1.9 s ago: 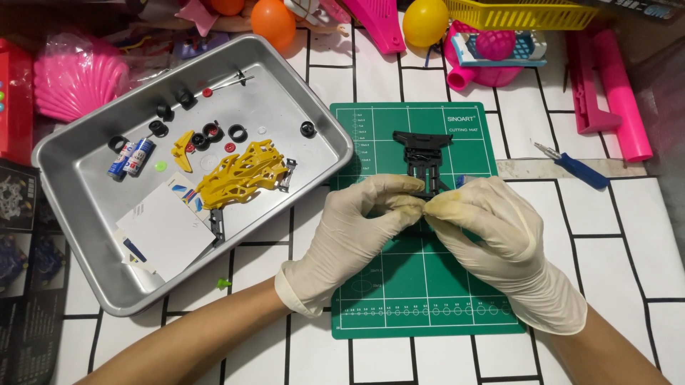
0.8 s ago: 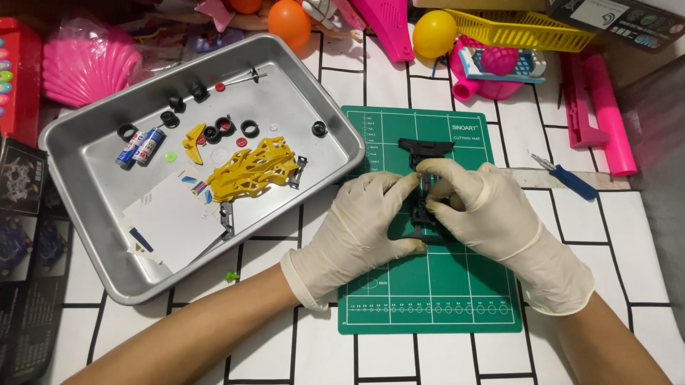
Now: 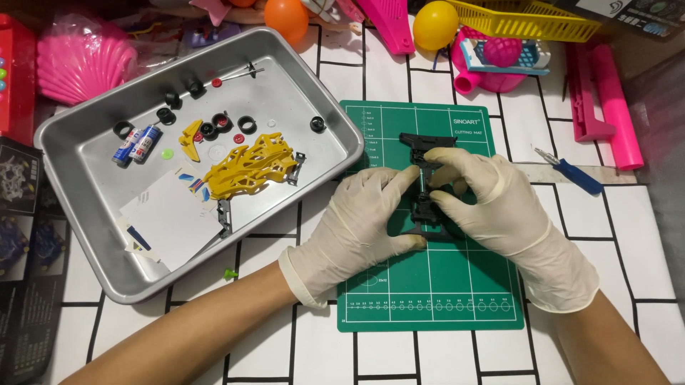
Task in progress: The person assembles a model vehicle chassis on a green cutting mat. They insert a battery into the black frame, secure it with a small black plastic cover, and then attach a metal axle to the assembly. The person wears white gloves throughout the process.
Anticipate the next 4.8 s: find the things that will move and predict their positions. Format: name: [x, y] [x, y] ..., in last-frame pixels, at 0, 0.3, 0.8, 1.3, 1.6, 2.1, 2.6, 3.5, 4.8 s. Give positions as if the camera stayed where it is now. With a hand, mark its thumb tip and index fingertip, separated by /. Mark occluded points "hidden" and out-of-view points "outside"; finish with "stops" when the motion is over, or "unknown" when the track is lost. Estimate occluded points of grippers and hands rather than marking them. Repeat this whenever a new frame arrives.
small metal contact piece: hidden hidden hidden hidden hidden hidden hidden [392, 180] [445, 197]
left hand: [423, 246]/[415, 170] [422, 246]/[415, 169] [423, 248]/[416, 173] [423, 247]/[415, 173] [432, 256]/[416, 168] [261, 79]/[272, 64] [211, 122]/[231, 132] [355, 179]/[392, 178] [430, 242]/[423, 171]
right hand: [439, 194]/[428, 156] [427, 198]/[418, 163] [427, 194]/[415, 158] [441, 191]/[417, 161] [455, 183]/[440, 151] [471, 171]/[462, 159] [470, 172]/[463, 162] [445, 200]/[443, 201] [453, 198]/[448, 196]

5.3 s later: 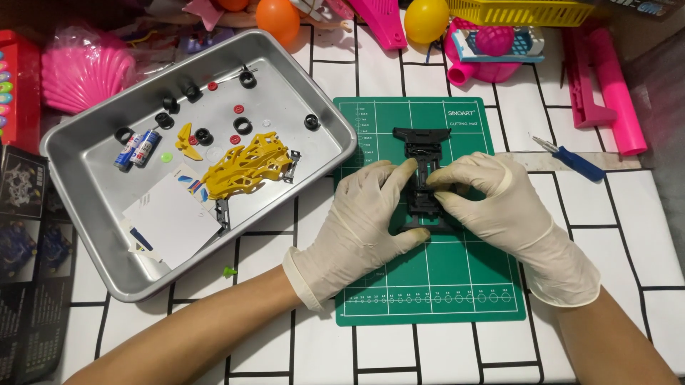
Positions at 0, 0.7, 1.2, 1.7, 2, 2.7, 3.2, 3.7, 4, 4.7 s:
right hand: [438, 193]/[428, 186] [438, 189]/[426, 175] [437, 191]/[429, 174] [439, 186]/[426, 177] [443, 182]/[430, 174] [440, 179]/[432, 172] [440, 181]/[430, 175] [432, 201]/[416, 189] [429, 199]/[412, 180] [433, 191]/[415, 177]

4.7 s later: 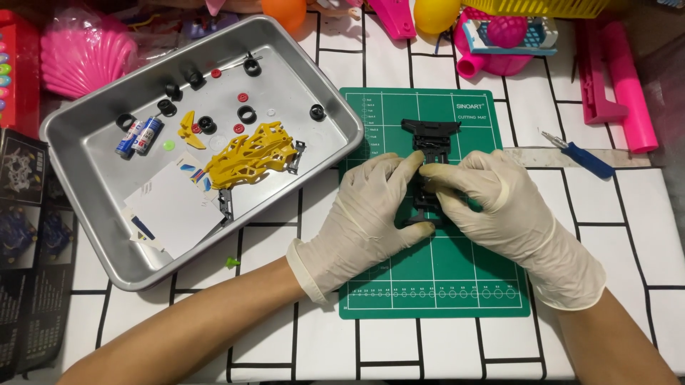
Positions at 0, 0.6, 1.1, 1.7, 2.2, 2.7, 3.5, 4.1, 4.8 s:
yellow car body shell: [250, 156] [250, 156] [250, 156] [250, 156] [250, 156] [252, 161] [254, 169] [153, 90] [289, 151]
left hand: [430, 231]/[420, 157] [431, 231]/[420, 156] [429, 232]/[418, 158] [430, 230]/[420, 156] [443, 222]/[423, 135] [331, 107]/[336, 66] [256, 178]/[272, 133] [147, 78]/[133, 43] [202, 105]/[208, 68]
right hand: [440, 185]/[423, 170] [439, 185]/[422, 169] [431, 189]/[420, 175] [441, 182]/[422, 171] [485, 147]/[483, 143] [512, 139]/[499, 135] [481, 183]/[479, 156] [483, 179]/[469, 157] [481, 179]/[469, 161]

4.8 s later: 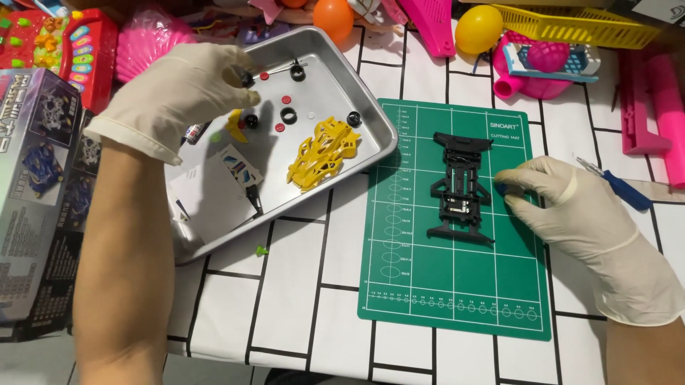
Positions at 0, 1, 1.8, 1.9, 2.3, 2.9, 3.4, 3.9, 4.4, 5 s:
small blue and silver motor: [505, 189] [503, 190] [474, 211] [473, 209] [469, 192] [462, 196] [458, 201] [460, 204] hidden hidden
left hand: [254, 102]/[262, 70] [435, 200]/[437, 181] [472, 208]/[478, 194] [469, 212]/[472, 195] [467, 200]/[464, 181] [450, 191]/[459, 178] [445, 201]/[464, 186] [453, 201]/[468, 193] [449, 203]/[459, 202] [449, 208]/[466, 200]
right hand: [510, 198]/[499, 179] [498, 205]/[504, 181] [480, 222]/[494, 174] [480, 217]/[492, 186] [471, 204]/[477, 191] [469, 199]/[470, 197] [468, 202]/[466, 197] [468, 206]/[467, 203] [468, 208]/[466, 206] [468, 208]/[465, 209]

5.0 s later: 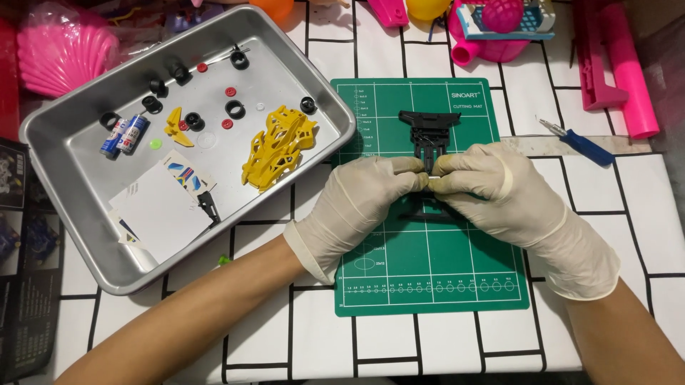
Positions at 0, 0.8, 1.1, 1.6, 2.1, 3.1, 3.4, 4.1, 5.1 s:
left hand: [414, 190]/[431, 179] [420, 190]/[432, 178] [402, 192]/[433, 168] [420, 199]/[444, 187] [421, 194]/[438, 193] [422, 196]/[438, 188] [420, 195]/[438, 187] [420, 193]/[436, 191] [421, 202]/[435, 191]
right hand: [434, 187]/[431, 189] [437, 187]/[443, 187] [438, 185]/[440, 181] [457, 166]/[456, 162] [440, 148]/[442, 133] [431, 139]/[432, 133] [432, 138]/[432, 132] [448, 145]/[448, 139] [444, 153]/[444, 148]

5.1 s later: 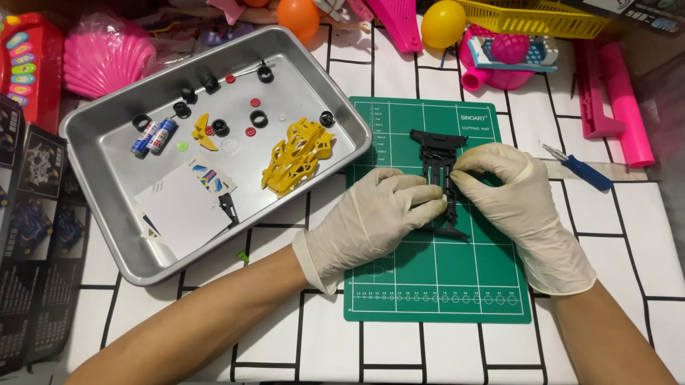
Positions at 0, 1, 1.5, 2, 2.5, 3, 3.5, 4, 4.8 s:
small black plastic cover: [228, 209] [228, 209] [228, 209] [228, 209] [230, 207] [225, 198] [253, 152] [417, 164] [461, 145]
left hand: [431, 215]/[444, 206] [420, 207]/[434, 202] [410, 176]/[422, 177] [192, 166]/[197, 129] [226, 216]/[235, 198] [209, 171]/[237, 186] [240, 162]/[245, 152] [397, 181]/[402, 151] [453, 139]/[459, 127]
right hand: [454, 171]/[454, 166] [453, 172]/[454, 171] [465, 163]/[466, 168] [473, 159]/[473, 160] [474, 159]/[474, 159] [472, 162]/[471, 164] [471, 163]/[472, 163] [463, 182]/[469, 165] [484, 144]/[487, 144]

